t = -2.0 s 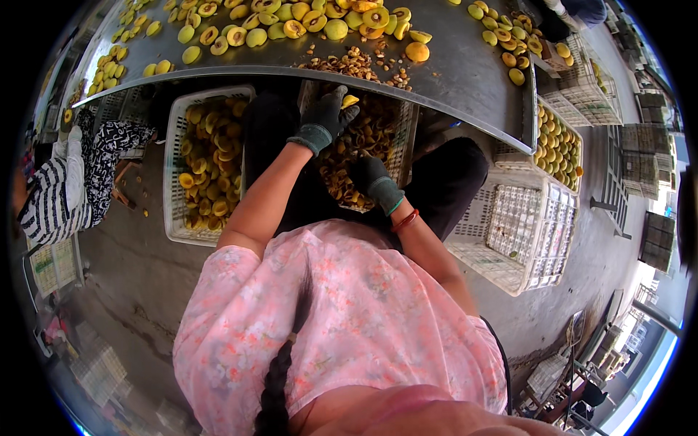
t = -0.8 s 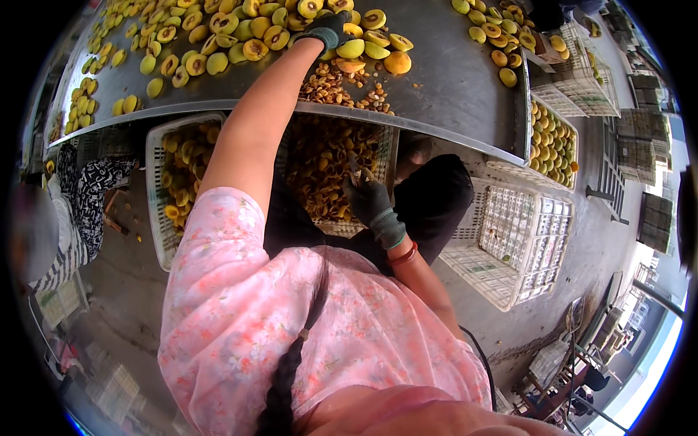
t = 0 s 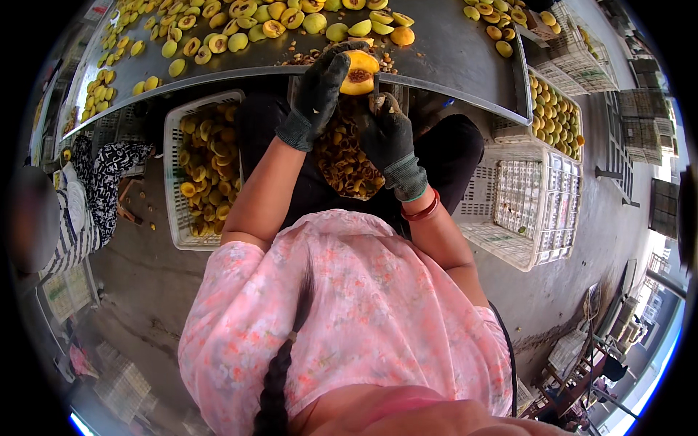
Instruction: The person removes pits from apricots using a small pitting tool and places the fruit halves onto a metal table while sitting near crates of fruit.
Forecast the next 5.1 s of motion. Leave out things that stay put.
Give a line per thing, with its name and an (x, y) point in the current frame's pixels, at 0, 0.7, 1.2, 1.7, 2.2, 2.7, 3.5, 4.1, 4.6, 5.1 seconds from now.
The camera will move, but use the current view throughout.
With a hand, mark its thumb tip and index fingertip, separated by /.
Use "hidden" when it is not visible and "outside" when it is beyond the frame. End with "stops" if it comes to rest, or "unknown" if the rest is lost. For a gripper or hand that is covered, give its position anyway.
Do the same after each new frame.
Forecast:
small metal pitting tool: (376, 96) (373, 110) (367, 121) (361, 124) (382, 109) (366, 120) (353, 136) (366, 142) (415, 95) (407, 96)
orange apricot half: (358, 72) (358, 83) (363, 93) (367, 96) (284, 85) hidden hidden hidden hidden hidden
orange apricot half: (361, 40) (361, 40) (361, 40) (361, 40) (361, 40) (361, 40) (361, 40) (362, 44) (383, 67) (365, 96)
left hand: (345, 55)/(361, 48) (361, 88)/(360, 58) (359, 93)/(371, 74) (345, 85)/(368, 75) (257, 87)/(270, 76) (201, 217)/(199, 221) (342, 135)/(339, 116) (359, 54)/(352, 39) (372, 80)/(381, 60) (366, 102)/(364, 83)
right hand: (364, 115)/(364, 110) (357, 128)/(353, 124) (354, 138)/(354, 142) (346, 142)/(346, 147) (361, 127)/(360, 117) (363, 132)/(366, 132) (343, 152)/(347, 144) (364, 157)/(364, 153) (397, 104)/(395, 100) (385, 110)/(387, 102)

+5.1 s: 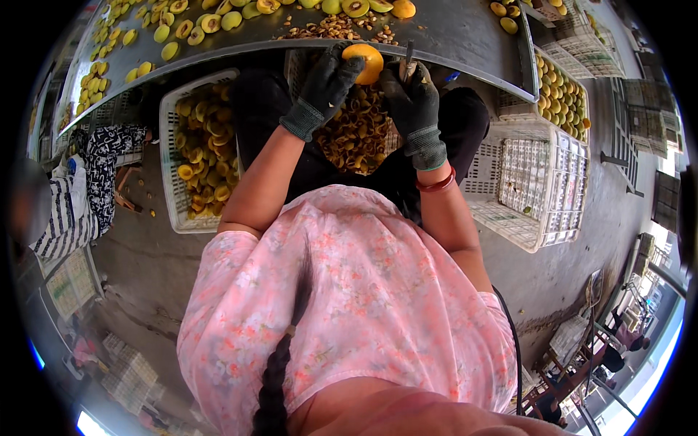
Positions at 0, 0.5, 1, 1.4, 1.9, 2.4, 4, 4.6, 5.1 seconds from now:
small metal pitting tool: (408, 64) (369, 85) (362, 104) (351, 103) (327, 116) (369, 93) (371, 82) (361, 94) (365, 111)
orange apricot half: (363, 63) (358, 66) (362, 81) (354, 76) (319, 73) hidden hidden hidden hidden
yellow-green apricot half: (356, 7) (356, 7) (356, 7) (356, 7) (356, 7) (356, 7) (350, 65) (359, 72) (366, 82)
left hand: (364, 69)/(362, 51) (352, 65)/(353, 44) (349, 74)/(363, 59) (330, 63)/(353, 59) (290, 61)/(314, 52) (199, 70)/(181, 67) (336, 61)/(352, 38) (350, 69)/(358, 50) (368, 86)/(365, 63)
right hand: (384, 78)/(387, 70) (356, 108)/(355, 100) (349, 124)/(344, 126) (340, 124)/(339, 127) (324, 138)/(319, 129) (362, 107)/(370, 102) (356, 102)/(353, 95) (348, 117)/(346, 113) (355, 129)/(357, 133)

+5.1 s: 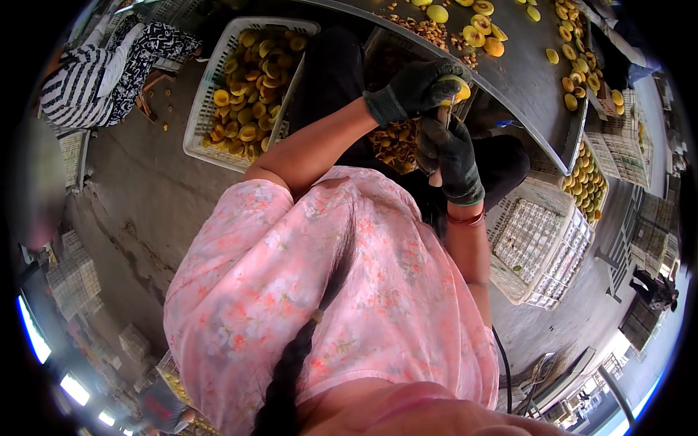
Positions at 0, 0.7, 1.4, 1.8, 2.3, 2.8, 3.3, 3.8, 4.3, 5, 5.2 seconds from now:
small metal pitting tool: (445, 112) (407, 105) (401, 89) (409, 106) (418, 113) (433, 120) (421, 115) (444, 104) (461, 106) (436, 101) (433, 105)
yellow-green apricot half: (455, 89) (404, 58) (400, 63) (422, 76) hidden hidden hidden hidden hidden hidden hidden
yellow-green apricot half: hidden (487, 26) (487, 26) (487, 26) (487, 26) (470, 18) (457, 13) (466, 41) (446, 84) (443, 86) (437, 87)
left hand: (457, 93)/(461, 75) (384, 36)/(410, 49) (384, 40)/(405, 44) (409, 50)/(429, 61) outside (506, 51)/(515, 31) (458, 18)/(464, 9) (465, 42)/(468, 23) (429, 50)/(451, 62) (428, 50)/(458, 76) (431, 63)/(450, 73)
right hand: (430, 123)/(429, 128) (396, 123)/(396, 116) (392, 106)/(396, 98) (393, 119)/(391, 120) (409, 124)/(418, 120) (426, 128)/(432, 127) (418, 124)/(424, 122) (438, 118)/(446, 116) (443, 103)/(445, 96) (418, 114)/(418, 110) (413, 121)/(412, 121)

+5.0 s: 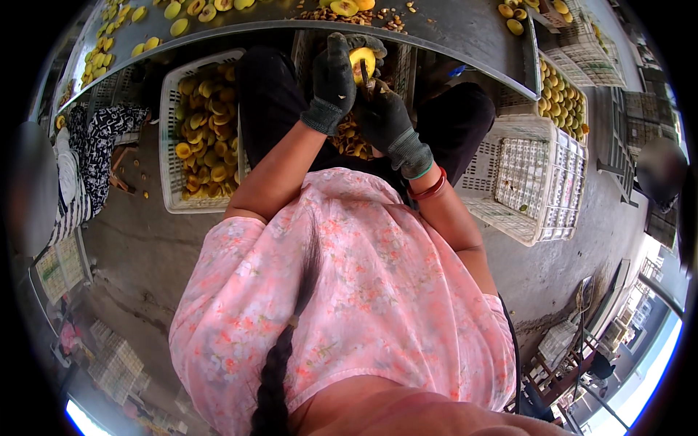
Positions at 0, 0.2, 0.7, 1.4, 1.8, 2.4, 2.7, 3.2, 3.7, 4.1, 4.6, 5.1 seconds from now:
small metal pitting tool: (365, 80) (363, 84) (363, 95) (362, 96) (361, 90) (376, 98) (382, 73) (376, 68) (366, 72) (373, 66) (366, 76) (370, 76)
yellow-green apricot half: (362, 63) (361, 66) (364, 75) (330, 36) hidden hidden hidden hidden hidden hidden hidden hidden
yellow apricot half: (345, 8) (345, 8) (345, 8) (345, 8) (345, 8) (349, 5) (359, 3) (368, 48) (366, 53) (369, 48) (365, 51) (373, 52)
left hand: (334, 35)/(376, 46) (345, 45)/(371, 47) (345, 46)/(366, 59) (301, 17)/(309, 17) (212, 34)/(198, 29) (353, 10)/outside (363, 7)/outside (361, 44)/(364, 25) (360, 47)/(363, 30) (366, 48)/(369, 25) (357, 52)/(362, 30) (361, 42)/(374, 31)
right hand: (352, 99)/(351, 95) (349, 108)/(349, 108) (351, 113)/(352, 116) (350, 116)/(349, 120) (352, 106)/(356, 115) (364, 116)/(368, 124) (368, 89)/(371, 94) (365, 84)/(362, 78) (354, 86)/(351, 85) (360, 79)/(355, 76) (351, 89)/(350, 90) (353, 96)/(354, 101)

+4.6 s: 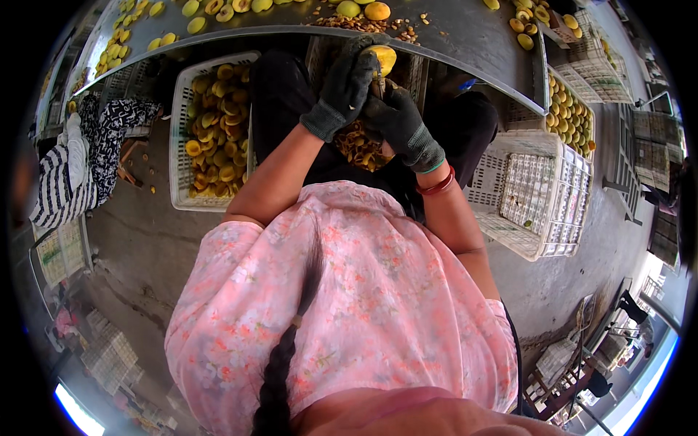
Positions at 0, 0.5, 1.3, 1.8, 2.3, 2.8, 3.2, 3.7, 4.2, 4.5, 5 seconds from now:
small metal pitting tool: (378, 85) (382, 85) (376, 99) (388, 105) (394, 84) (420, 64) (423, 69) (391, 75) (387, 81) (386, 82) (382, 86)
deep orange apricot half: (377, 11) (377, 11) (377, 11) (381, 14) (364, 17) (369, 63) (377, 66) (369, 59) (373, 59) (379, 59) (380, 65)
left hand: (372, 61)/(377, 39) (375, 51)/(389, 41) (212, 44)/(192, 40) (386, 6)/(376, 6) (349, 6)/(363, 2) (357, 47)/(375, 44) (365, 56)/(368, 45) (346, 33)/(375, 38) (347, 40)/(380, 37) (359, 53)/(381, 38) (351, 47)/(387, 46)
right hand: (364, 97)/(362, 98) (366, 104)/(366, 109) (367, 116)/(370, 124) (380, 119)/(382, 121) (382, 99)/(383, 98) (398, 66)/(410, 52) (387, 82)/(402, 64) (378, 95)/(383, 77) (368, 104)/(368, 94) (369, 103)/(368, 93) (366, 110)/(362, 100)

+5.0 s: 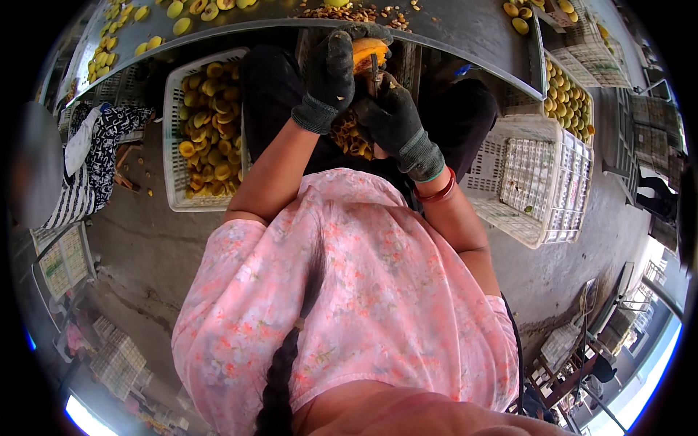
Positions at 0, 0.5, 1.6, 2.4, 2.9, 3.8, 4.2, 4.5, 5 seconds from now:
small metal pitting tool: (373, 76) (370, 82) (365, 102) (352, 92) (372, 80) (366, 99) (359, 101) (358, 55) (367, 63)
deep orange apricot half: (370, 54) (376, 57) (365, 77) (353, 62) (220, 68) hidden hidden hidden hidden
yellow apricot half: hidden hidden hidden hidden hidden hidden outside (310, 16) (344, 46)
left hand: (337, 37)/(376, 35) (361, 39)/(381, 44) (361, 52)/(377, 61) (314, 36)/(355, 47) (192, 79)/(214, 57) outside outside (312, 10)/(322, 7) (336, 36)/(338, 24)
right hand: (357, 101)/(353, 91) (352, 93)/(352, 89) (348, 128)/(344, 123) (339, 113)/(340, 114) (361, 93)/(359, 90) (353, 116)/(357, 119) (349, 113)/(352, 113) (345, 72)/(342, 77) (351, 81)/(352, 85)

